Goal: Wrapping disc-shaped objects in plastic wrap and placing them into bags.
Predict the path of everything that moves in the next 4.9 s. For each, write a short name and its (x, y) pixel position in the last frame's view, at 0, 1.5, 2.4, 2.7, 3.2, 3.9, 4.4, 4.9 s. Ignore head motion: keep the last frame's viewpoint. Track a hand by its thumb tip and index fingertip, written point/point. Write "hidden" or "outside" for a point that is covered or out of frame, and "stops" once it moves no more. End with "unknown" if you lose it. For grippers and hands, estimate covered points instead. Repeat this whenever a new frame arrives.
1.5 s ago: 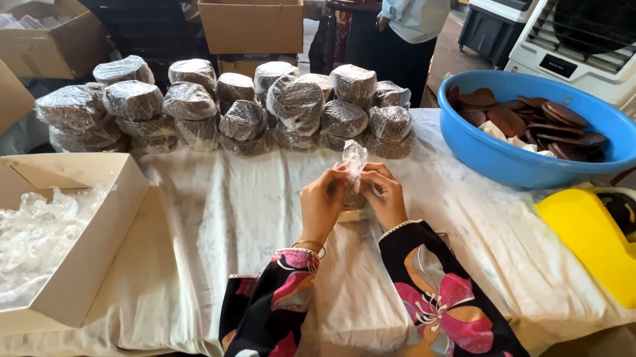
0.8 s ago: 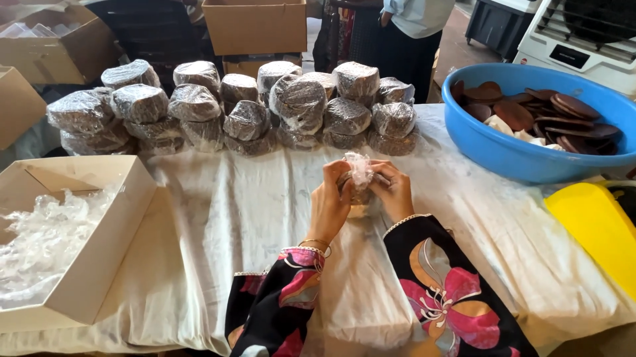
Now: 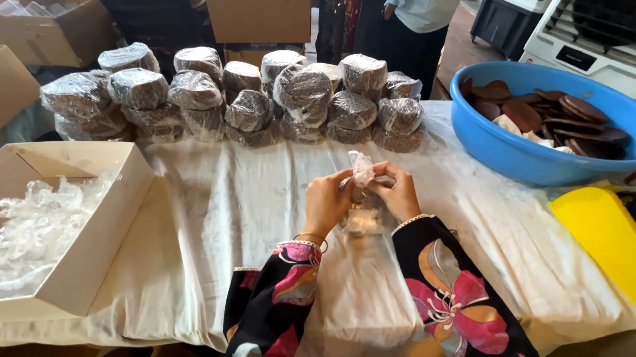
plastic-wrapped stack of brown discs: (362, 209) (358, 218) (355, 217) (356, 217) (358, 216) (356, 213) (354, 195) (356, 192)
left hand: (352, 182)/(354, 171) (351, 183)/(354, 171) (352, 185)/(354, 178) (349, 178)/(349, 175) (347, 190)/(354, 185) (350, 191)/(333, 195) (355, 186)/(342, 166) (357, 185)/(337, 163)
right hand: (366, 182)/(369, 171) (355, 188)/(357, 171) (358, 188)/(357, 181) (357, 188)/(355, 180) (365, 188)/(356, 183) (359, 193)/(355, 176) (366, 191)/(364, 160) (366, 191)/(363, 162)

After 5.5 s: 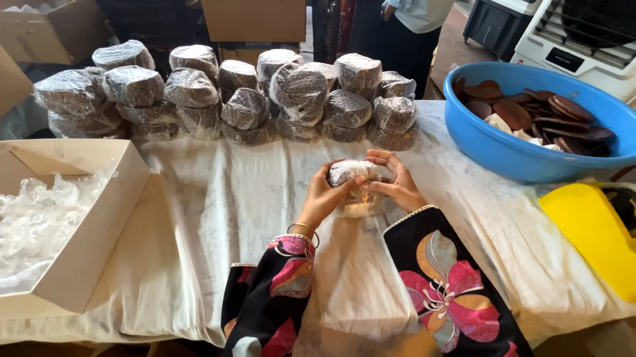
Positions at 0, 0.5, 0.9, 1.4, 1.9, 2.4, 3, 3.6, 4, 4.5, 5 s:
plastic-wrapped stack of brown discs: (356, 186) (356, 187) (358, 188) (356, 185) (350, 181) (351, 187) (354, 189) (351, 189) (343, 186) (342, 186) (347, 183)
strip of clear tape: hidden hidden hidden hidden hidden outside outside outside outside outside (558, 240)
left hand: (357, 179)/(345, 161) (363, 180)/(354, 170) (365, 182)/(354, 172) (367, 182)/(348, 174) (358, 182)/(339, 173) (359, 183)/(341, 175) (360, 184)/(343, 175) (359, 184)/(340, 176) (349, 184)/(333, 174) (349, 182)/(332, 174) (358, 179)/(338, 170)
right hand: (367, 186)/(370, 150) (366, 188)/(371, 153) (395, 183)/(390, 161) outside outside outside outside outside outside outside outside

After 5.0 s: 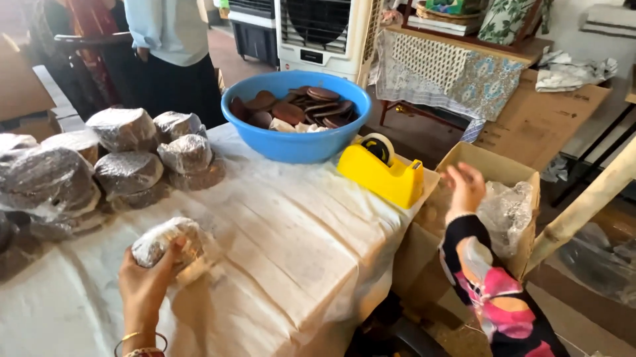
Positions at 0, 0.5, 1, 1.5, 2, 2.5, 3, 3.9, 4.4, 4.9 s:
plastic-wrapped stack of brown discs: (174, 249) (167, 250) (173, 248) (168, 250) (168, 250) (168, 249) (166, 250) (168, 250) (161, 250) (147, 250)
strip of clear tape: (363, 194) (288, 211) (189, 233) (191, 232) (187, 234) (182, 236) (186, 235) hidden hidden hidden
left hand: (180, 240)/(158, 241) (176, 245)/(147, 254) (173, 238)/(151, 245) (170, 237)/(147, 246) (168, 238)/(146, 246) (167, 239)/(151, 246) (165, 238)/(149, 245) (159, 240)/(148, 245) (144, 242)/(147, 240) (112, 248)/(133, 242)
right hand: (450, 170)/(459, 166) (188, 226)/(193, 204) (191, 227)/(197, 207) (187, 234)/(201, 216) (182, 236)/(199, 220) (180, 236)/(202, 224) (180, 235)/(197, 227) (186, 238)/(204, 223) (185, 234)/(190, 224) (196, 226)/(192, 224)

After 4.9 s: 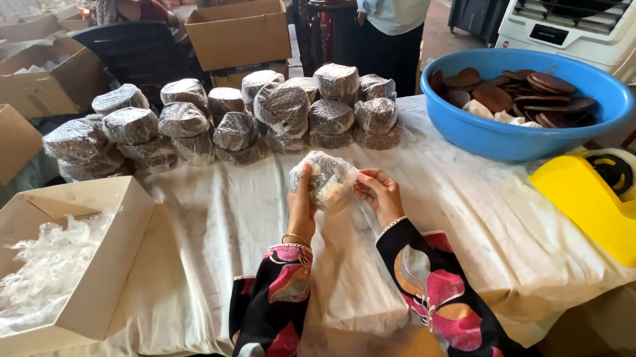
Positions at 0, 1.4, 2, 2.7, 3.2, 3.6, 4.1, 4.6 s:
plastic-wrapped stack of brown discs: (324, 179) (358, 176) (348, 184) (345, 175) (351, 174) (349, 174) (346, 172) (377, 126)
left hand: (306, 167)/(316, 170) (357, 198)/(319, 156) (329, 171)/(310, 172) (324, 166)/(303, 167) (337, 169)/(317, 169) (336, 168)/(315, 167) (327, 167)/(323, 168) (300, 172)/(304, 175)
right hand: (364, 176)/(361, 173) (380, 172)/(375, 164) (376, 175)/(369, 161) (376, 177)/(371, 171) (383, 173)/(380, 172) (384, 171)/(381, 170) (383, 172)/(377, 170) (405, 134)/(389, 143)

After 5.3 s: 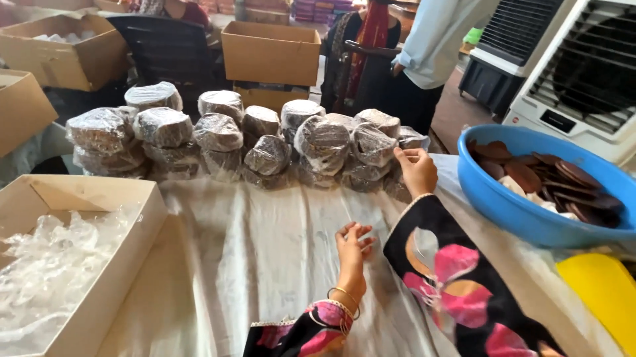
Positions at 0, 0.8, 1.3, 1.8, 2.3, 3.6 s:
off-white wiping cloth: (529, 195) (529, 195) (497, 175) (423, 167) (352, 228) (375, 234)
left hand: (356, 225)/(355, 223) (346, 216)/(348, 217) (358, 232)/(361, 234) (370, 221)/(385, 220) (345, 217)/(360, 211) (367, 253)/(367, 224)
right hand: (396, 150)/(405, 158) (566, 182)/(565, 172) (510, 171)/(505, 162) (434, 165)/(435, 153) (364, 250)/(361, 234) (379, 236)/(376, 224)

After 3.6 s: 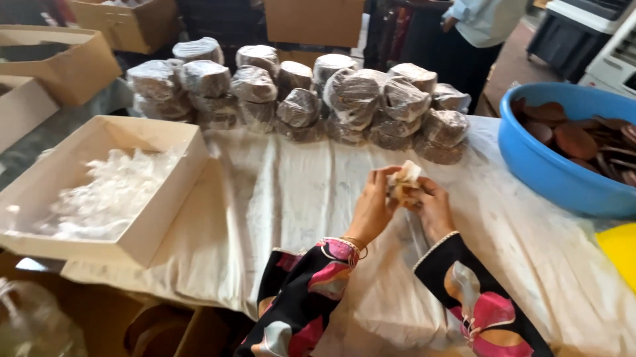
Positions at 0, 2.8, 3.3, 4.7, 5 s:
off-white wiping cloth: (403, 183) (384, 207) (434, 183) (390, 172) (409, 173)
small brown wooden piece: hidden outside (424, 199) (392, 204) (400, 198)
left hand: (394, 199)/(395, 170) outside (425, 201)/(425, 183) (399, 217)/(393, 207) (401, 218)/(393, 207)
right hand: (410, 191)/(408, 179) (390, 205)/(387, 195) (437, 188)/(428, 184) (410, 193)/(412, 188) (428, 187)/(430, 175)

